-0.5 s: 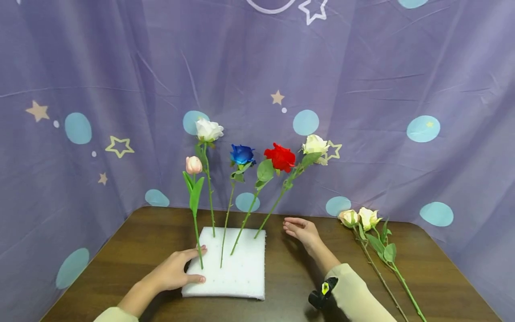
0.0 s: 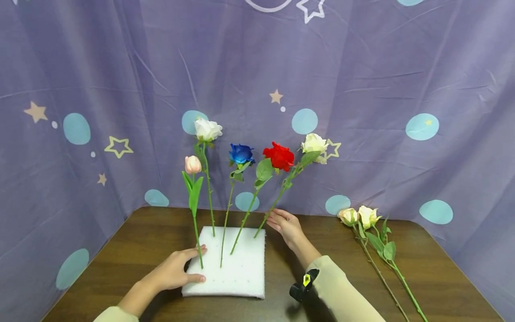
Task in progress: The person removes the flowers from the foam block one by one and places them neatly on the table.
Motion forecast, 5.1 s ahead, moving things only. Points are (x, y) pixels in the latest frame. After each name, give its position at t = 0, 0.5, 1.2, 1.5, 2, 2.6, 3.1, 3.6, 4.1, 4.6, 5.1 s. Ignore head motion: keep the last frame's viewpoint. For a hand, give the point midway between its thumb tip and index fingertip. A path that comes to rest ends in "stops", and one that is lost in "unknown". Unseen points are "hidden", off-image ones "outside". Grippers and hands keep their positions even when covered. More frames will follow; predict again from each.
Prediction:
cream rose with leafy stem: (287, 182) (287, 182) (284, 179) (282, 177) (284, 177) (295, 176) (303, 184) (313, 199) (328, 219) (338, 235) (342, 248)
right hand: (265, 213) (264, 208) (265, 201) (264, 200) (266, 199) (274, 196) (284, 205) (302, 221) (318, 234) (331, 248) (339, 263)

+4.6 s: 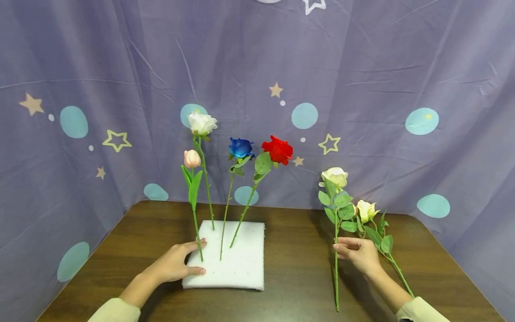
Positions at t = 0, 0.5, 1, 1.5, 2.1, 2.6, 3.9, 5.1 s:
cream rose with leafy stem: (336, 229) (341, 242) (345, 249) stops
right hand: (329, 242) (337, 256) (345, 266) (344, 259) (318, 248) (292, 241) (239, 213) (239, 204)

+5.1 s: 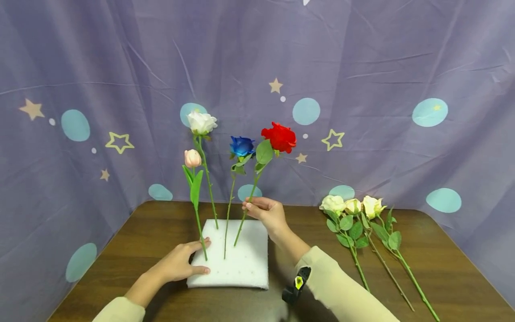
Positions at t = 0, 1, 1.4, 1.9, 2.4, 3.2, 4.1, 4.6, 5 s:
red rose: (257, 179) (294, 191) (305, 211) (313, 228) (323, 241) (324, 247) stops
right hand: (241, 203) (276, 214) (293, 224) (304, 240) (319, 254) (319, 245) (266, 225) (240, 220) (223, 224)

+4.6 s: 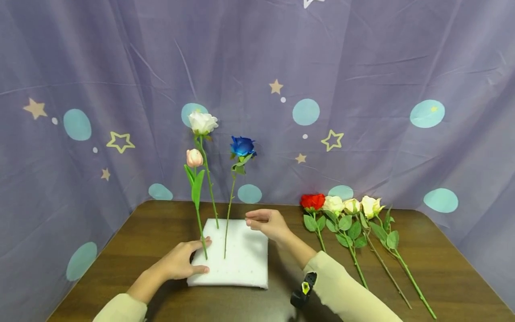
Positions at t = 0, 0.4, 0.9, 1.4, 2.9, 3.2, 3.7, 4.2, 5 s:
blue rose: (232, 192) (232, 192) (234, 195) (232, 200) (227, 204) (227, 204) (223, 201) (244, 201) (285, 216)
right hand: (240, 220) (224, 223) (221, 230) (219, 237) (217, 234) (218, 233) (217, 225) (233, 222) (278, 220)

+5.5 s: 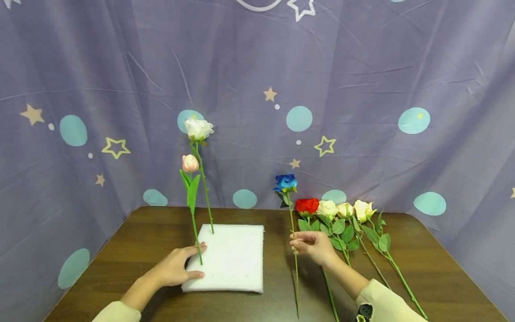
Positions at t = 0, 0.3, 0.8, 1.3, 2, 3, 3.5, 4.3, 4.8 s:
blue rose: (294, 235) (298, 241) (303, 250) stops
pink tulip: (192, 207) (192, 207) (192, 207) (192, 207) (192, 207) (192, 207) (192, 207) (183, 217) (177, 277)
right hand: (286, 239) (291, 244) (296, 251) (298, 244) (277, 234) (223, 230) (205, 222) (183, 237) (183, 270)

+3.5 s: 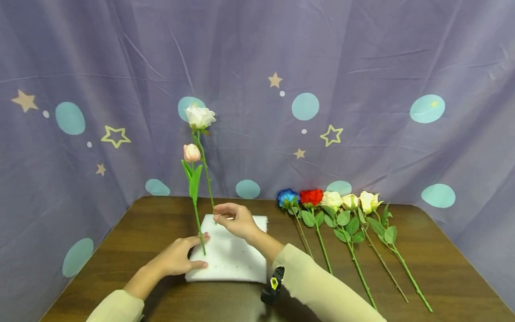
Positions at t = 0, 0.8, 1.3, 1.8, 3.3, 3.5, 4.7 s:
pink tulip: (195, 198) (185, 209) (180, 269) (196, 248) (215, 214) (219, 214) (272, 233)
right hand: (207, 214) (186, 229) (185, 262) (194, 251) (205, 233) (208, 233) (263, 233)

